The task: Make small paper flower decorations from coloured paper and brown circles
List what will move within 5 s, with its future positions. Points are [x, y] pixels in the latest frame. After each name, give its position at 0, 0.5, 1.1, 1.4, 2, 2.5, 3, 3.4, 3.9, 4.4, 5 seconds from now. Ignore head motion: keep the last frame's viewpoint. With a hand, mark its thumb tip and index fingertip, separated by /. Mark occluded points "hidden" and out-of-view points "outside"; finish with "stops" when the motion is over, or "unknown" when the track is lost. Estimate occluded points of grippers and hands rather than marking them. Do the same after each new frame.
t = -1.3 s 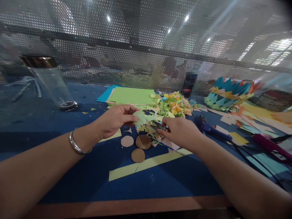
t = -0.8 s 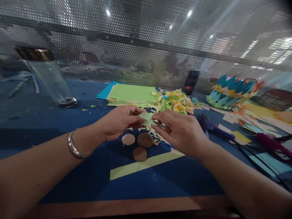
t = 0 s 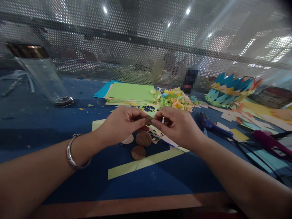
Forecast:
light green paper circle: [149, 120] [148, 121] [149, 122] [149, 123] [148, 126] [144, 112] [148, 112] [149, 115] [148, 116] [149, 115] [150, 113]
left hand: [151, 121]/[151, 125] [148, 124]/[147, 126] [145, 128]/[142, 128] [140, 128]/[138, 130] [147, 129]/[149, 126] [148, 113]/[140, 115] [151, 112]/[150, 114] [152, 115]/[150, 117] [150, 113]/[147, 118] [152, 111]/[151, 116] [154, 118]/[153, 116]
right hand: [155, 122]/[158, 125] [155, 122]/[157, 127] [153, 128]/[156, 130] [155, 127]/[160, 130] [156, 131]/[159, 133] [155, 122]/[150, 119] [154, 124]/[150, 124] [154, 120]/[155, 120] [154, 122]/[153, 121] [153, 121]/[155, 120] [152, 118]/[154, 114]

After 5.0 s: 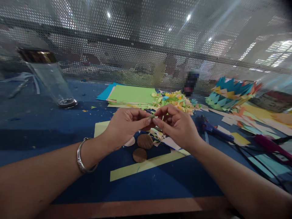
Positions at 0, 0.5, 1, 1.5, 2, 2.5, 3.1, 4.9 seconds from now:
light green paper circle: [152, 116] [150, 117] [151, 118] [151, 119] [155, 119] [147, 139] stops
pale pink paper circle: [130, 142] [130, 142] [130, 142] [130, 142] [130, 142] [130, 141] [146, 123] [151, 126]
left hand: [156, 121]/[156, 119] [157, 121]/[156, 121] [158, 125]/[153, 129] [156, 126]/[154, 128] [149, 129]/[145, 134] [133, 143]/[131, 139] [150, 121]/[150, 120] [150, 127]/[150, 128]
right hand: [154, 121]/[156, 117] [155, 119]/[157, 119] [156, 119]/[158, 120] [155, 122]/[158, 120] [156, 119]/[160, 120] [153, 137]/[153, 139] [151, 133]/[148, 128] [154, 126]/[156, 128]

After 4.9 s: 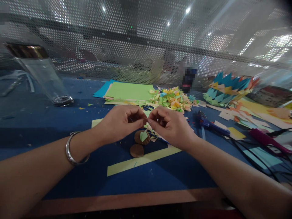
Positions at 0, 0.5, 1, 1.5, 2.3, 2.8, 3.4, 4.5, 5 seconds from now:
pale pink paper circle: [146, 121] [145, 125] [145, 123] [147, 123] [147, 120] [149, 121] [142, 114] [148, 114] [147, 115]
left hand: [147, 123]/[146, 124] [141, 129]/[140, 129] [139, 127]/[141, 128] [142, 127]/[141, 129] [143, 125]/[141, 127] [144, 123]/[144, 120] [147, 114]/[140, 115] [152, 117]/[151, 116] [151, 118]/[150, 120]
right hand: [150, 122]/[152, 124] [149, 127]/[150, 129] [151, 126]/[151, 127] [153, 128]/[156, 128] [155, 124]/[157, 125] [156, 125]/[157, 126] [152, 121]/[150, 120] [150, 118]/[152, 117] [150, 119]/[151, 116]

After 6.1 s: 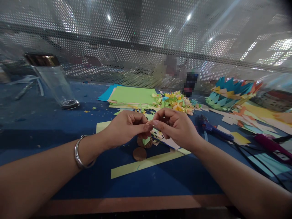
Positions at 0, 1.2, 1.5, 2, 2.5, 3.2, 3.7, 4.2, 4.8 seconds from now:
light green paper circle: [146, 141] [151, 120] [152, 120] [149, 122] [149, 122] [151, 124] [150, 119] [149, 117] [147, 118]
left hand: [156, 128]/[150, 134] [145, 127]/[147, 130] [152, 122]/[149, 118] [150, 120]/[145, 116] [150, 123]/[144, 116] [152, 123]/[145, 115] [150, 120]/[144, 111] [148, 116]/[137, 115] [145, 117]/[135, 119]

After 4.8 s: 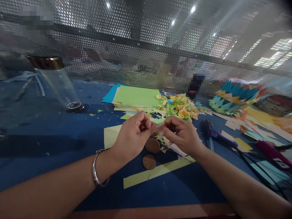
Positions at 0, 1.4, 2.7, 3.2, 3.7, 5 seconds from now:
light green paper circle: [158, 127] [159, 124] [159, 124] [162, 126] [163, 128] [168, 138]
pale pink paper circle: [158, 128] [160, 126] [159, 126] [162, 128] [163, 130] [170, 140]
blue hot glue gun: [215, 133] [215, 133] [215, 133] [213, 131] [220, 128] [204, 150]
left hand: [158, 126]/[148, 128] [163, 123]/[154, 118] [161, 124]/[156, 125] [164, 126]/[160, 127] [165, 129]/[161, 130] [167, 138]/[164, 137]
right hand: [164, 129]/[163, 131] [164, 128]/[163, 128] [180, 123]/[180, 122] [220, 138]/[215, 129] [218, 132]/[219, 127] [198, 158]/[195, 157]

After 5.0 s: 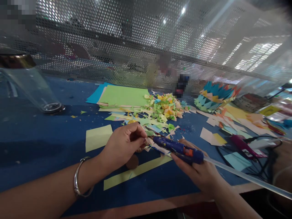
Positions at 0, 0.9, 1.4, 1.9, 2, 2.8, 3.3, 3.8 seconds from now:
light green paper circle: [149, 140] [148, 136] [146, 130] [145, 131] [146, 131] [143, 133] [145, 133] [146, 133]
pale pink paper circle: [150, 142] [150, 140] [146, 134] [145, 133] [146, 133] [143, 135] [145, 135] [147, 134]
blue hot glue gun: [179, 150] [181, 150] [197, 131] [192, 130] [189, 129] [195, 135] stops
left hand: [147, 140]/[145, 139] [148, 137]/[145, 138] [148, 133]/[144, 125] [148, 135]/[143, 133] [149, 135]/[143, 133] [145, 133]/[141, 132] [148, 134]/[144, 133] [147, 137]/[145, 129]
right hand: [175, 157]/[173, 156] [176, 155]/[180, 157] [192, 135]/[196, 133] [197, 135]/[196, 129] [193, 131]/[192, 127] [175, 96]/[173, 96] [149, 134]/[148, 135] [151, 134]/[151, 136]

